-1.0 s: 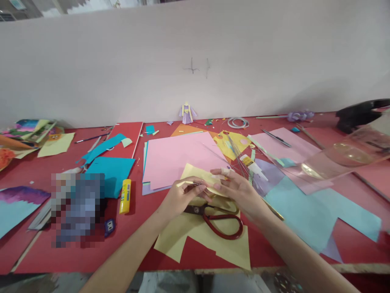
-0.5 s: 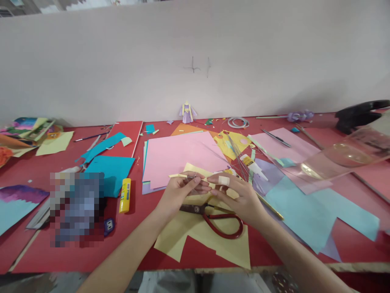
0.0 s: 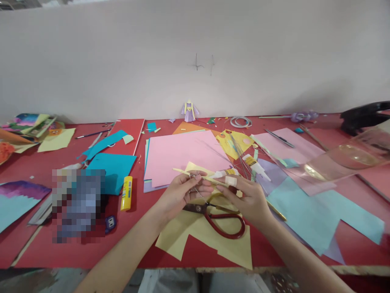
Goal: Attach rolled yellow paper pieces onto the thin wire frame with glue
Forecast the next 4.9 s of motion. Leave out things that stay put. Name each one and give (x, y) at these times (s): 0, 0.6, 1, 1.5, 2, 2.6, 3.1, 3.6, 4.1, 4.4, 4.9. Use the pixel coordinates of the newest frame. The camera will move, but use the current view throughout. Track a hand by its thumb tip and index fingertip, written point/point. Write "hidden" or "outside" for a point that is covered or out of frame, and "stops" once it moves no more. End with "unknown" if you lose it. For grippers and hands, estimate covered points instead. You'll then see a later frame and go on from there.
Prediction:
small yellow paper square: (216, 184) (215, 185) (218, 189) (218, 190) (216, 192) (215, 195) (216, 195) (214, 193) (215, 195) stops
thin wire frame with rolled yellow paper: (190, 175) (190, 173) (188, 181) stops
left hand: (202, 176)/(205, 176) (205, 176)/(208, 176) (210, 183)/(207, 180) (210, 184)/(210, 182) (209, 183)/(209, 181) (208, 182)/(207, 182) (207, 182)/(207, 182) (207, 179)/(206, 179) (207, 180)/(206, 181) (207, 180)/(206, 181) (209, 183)/(207, 183)
right hand: (220, 187)/(214, 180) (221, 183)/(216, 182) (219, 183)/(218, 188) (218, 184)/(218, 189) (220, 182)/(219, 181) (220, 184)/(217, 183) (221, 183)/(218, 180) (221, 182)/(219, 181) (220, 182)/(219, 183) (219, 183)/(217, 181) (217, 186)/(215, 185)

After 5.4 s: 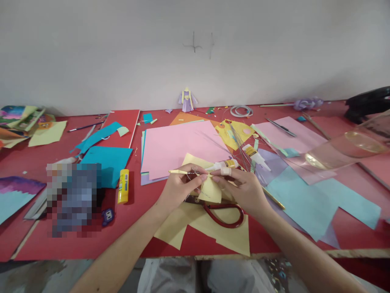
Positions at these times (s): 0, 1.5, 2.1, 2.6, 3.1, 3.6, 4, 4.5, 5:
thin wire frame with rolled yellow paper: (186, 173) (183, 174) (188, 173) (195, 174) hidden hidden hidden hidden hidden
left hand: (208, 175)/(206, 174) (207, 176)/(204, 177) (129, 176)/(118, 160) (186, 185)/(195, 177) (200, 176)/(199, 181) (199, 176)/(200, 180) (200, 177)/(202, 179) stops
right hand: (214, 177)/(209, 175) (215, 178)/(210, 177) (216, 176)/(213, 176) (214, 176)/(210, 177) (212, 179)/(208, 183) (212, 181)/(206, 178) stops

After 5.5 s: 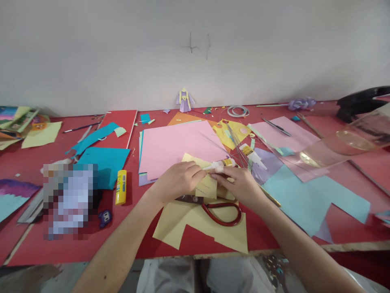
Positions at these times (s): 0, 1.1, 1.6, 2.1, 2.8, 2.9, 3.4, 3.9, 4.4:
left hand: (199, 175)/(203, 175) (185, 159)/(185, 158) (203, 176)/(205, 175) (204, 177)/(208, 176) (205, 177)/(209, 175) stops

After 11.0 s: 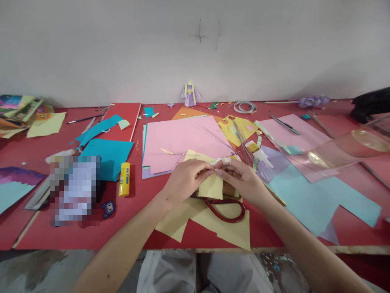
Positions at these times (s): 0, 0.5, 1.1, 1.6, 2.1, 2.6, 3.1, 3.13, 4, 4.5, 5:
right hand: (216, 170)/(215, 169) (214, 170)/(212, 174) (214, 171)/(218, 182) stops

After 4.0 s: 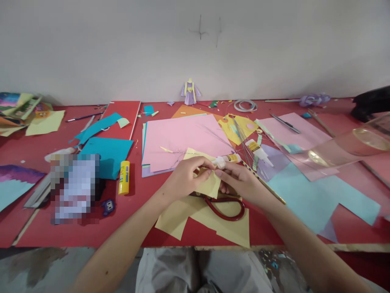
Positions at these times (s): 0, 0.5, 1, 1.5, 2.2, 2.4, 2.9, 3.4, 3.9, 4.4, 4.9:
left hand: (211, 171)/(215, 171) (210, 170)/(215, 171) (212, 170)/(215, 171) (214, 169)/(216, 171) (212, 175)/(213, 176) (208, 176)/(209, 177) (204, 177)/(206, 178) (205, 177)/(207, 179) stops
right hand: (214, 171)/(218, 179) (213, 172)/(215, 178) (213, 172)/(218, 179) (216, 169)/(221, 179) (215, 173)/(220, 184) (212, 174)/(220, 185) (212, 177)/(223, 186) (213, 178)/(221, 187) (214, 177)/(222, 187) (212, 177)/(217, 185) (212, 178)/(218, 186)

